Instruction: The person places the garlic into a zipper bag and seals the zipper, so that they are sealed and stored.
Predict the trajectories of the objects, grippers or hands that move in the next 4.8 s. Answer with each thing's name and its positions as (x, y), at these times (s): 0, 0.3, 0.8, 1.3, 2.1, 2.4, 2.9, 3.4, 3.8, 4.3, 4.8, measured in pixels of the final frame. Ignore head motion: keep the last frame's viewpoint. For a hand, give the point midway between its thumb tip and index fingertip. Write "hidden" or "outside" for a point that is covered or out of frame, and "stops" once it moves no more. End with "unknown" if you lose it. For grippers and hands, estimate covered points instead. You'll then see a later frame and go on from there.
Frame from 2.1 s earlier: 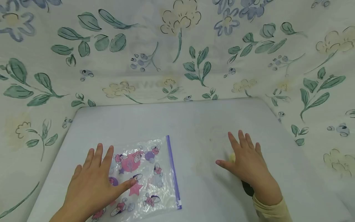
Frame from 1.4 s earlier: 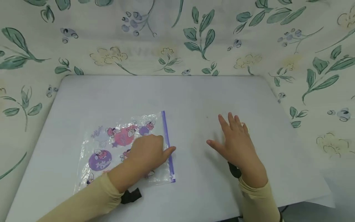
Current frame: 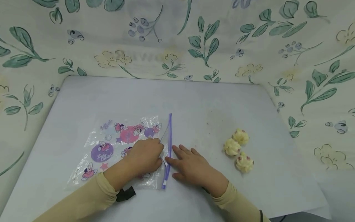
clear cartoon-print zipper bag with purple seal: (125, 152) (124, 152) (129, 148) (136, 148) (131, 146) (131, 146) (130, 145) stops
garlic bulb: (244, 163) (244, 163) (244, 163) (244, 163) (246, 159) (250, 160) (241, 157) (207, 150) (184, 145) (172, 143) (169, 144)
left hand: (151, 155) (148, 154) (145, 155) (146, 154) (143, 153) stops
right hand: (160, 166) (161, 166) (165, 161) (236, 140) (234, 157) (236, 157) (227, 156) (195, 150) (173, 146) (162, 144) (158, 145)

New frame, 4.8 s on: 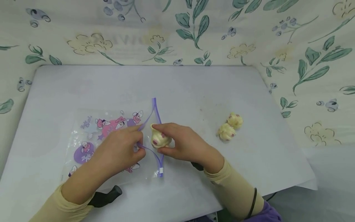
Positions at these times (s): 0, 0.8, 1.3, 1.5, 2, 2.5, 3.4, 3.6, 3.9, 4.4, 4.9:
clear cartoon-print zipper bag with purple seal: (114, 143) (115, 144) (115, 144) (115, 144) (115, 142) (122, 140) (119, 141) (124, 141) (125, 141) (123, 140) (122, 139)
garlic bulb: (160, 138) (157, 140) (155, 141) (154, 142) (147, 141) (149, 137) (138, 133) (138, 135) hidden hidden hidden
left hand: (132, 149) (133, 149) (134, 150) (134, 149) (130, 147) (129, 143) (106, 140) (119, 140) (126, 141) stops
right hand: (148, 139) (145, 140) (144, 142) (148, 140) (200, 119) (239, 113) (228, 115) (227, 116) (226, 117) (227, 118) (229, 118)

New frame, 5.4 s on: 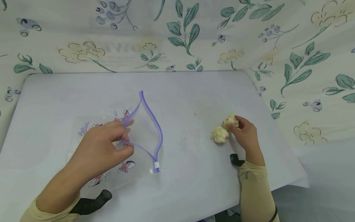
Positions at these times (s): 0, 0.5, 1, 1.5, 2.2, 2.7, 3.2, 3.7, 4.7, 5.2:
garlic bulb: (231, 122) (233, 120) (233, 117) (230, 116) (224, 113) (221, 112) (214, 113) (202, 115) (179, 119) (170, 124)
right hand: (223, 121) (224, 119) (224, 117) (221, 116) (216, 113) (214, 112) (206, 114) (195, 116) (173, 122) (163, 127)

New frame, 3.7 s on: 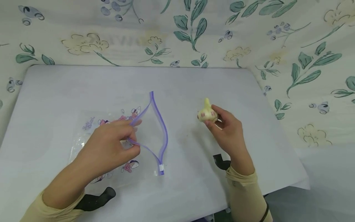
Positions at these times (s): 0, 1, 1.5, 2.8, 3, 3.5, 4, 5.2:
garlic bulb: (207, 114) (185, 117) (176, 122) (141, 138) stops
right hand: (199, 115) (177, 120) (167, 125) (174, 122) (184, 121) (217, 119) (222, 120) (211, 127)

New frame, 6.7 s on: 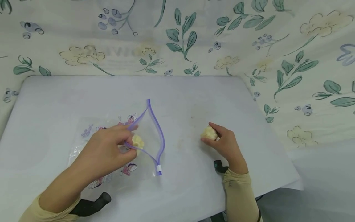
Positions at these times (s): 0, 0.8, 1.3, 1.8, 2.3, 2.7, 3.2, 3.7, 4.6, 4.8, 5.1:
clear cartoon-print zipper bag with purple seal: (115, 148) (112, 149) (111, 149) (112, 149) (112, 150) (112, 150) (111, 150) (112, 150) (121, 151) (122, 150) (133, 139)
garlic bulb: hidden hidden hidden hidden hidden hidden hidden hidden hidden (111, 141) (126, 128)
garlic bulb: (209, 134) (188, 130) (176, 130) (169, 131) (160, 133) (155, 135) (148, 135) (140, 148) (146, 161) (148, 166) (150, 164)
left hand: (121, 149) (120, 150) (121, 150) (121, 150) (122, 151) (122, 152) (123, 152) (124, 152) (131, 161) (139, 158) (138, 157)
right hand: (197, 132) (178, 129) (169, 128) (161, 130) (152, 132) (148, 134) (142, 133) (142, 131) (160, 126) (167, 133) (178, 134)

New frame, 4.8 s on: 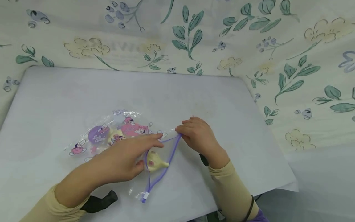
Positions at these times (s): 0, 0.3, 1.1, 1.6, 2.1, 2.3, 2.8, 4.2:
clear cartoon-print zipper bag with purple seal: (125, 146) (136, 135) (155, 128) (157, 126) stops
garlic bulb: (115, 136) (129, 124) hidden hidden hidden hidden hidden hidden
garlic bulb: (155, 162) (154, 160) (159, 148) (158, 138) (158, 141) (157, 140) (160, 140) (159, 135)
left hand: (143, 154) (141, 153) (122, 164) (119, 161) (123, 166) (126, 164) (122, 163) (120, 164)
right hand: (170, 131) (181, 132) (189, 141) (190, 145) (180, 151) (165, 155) (162, 156) (124, 161)

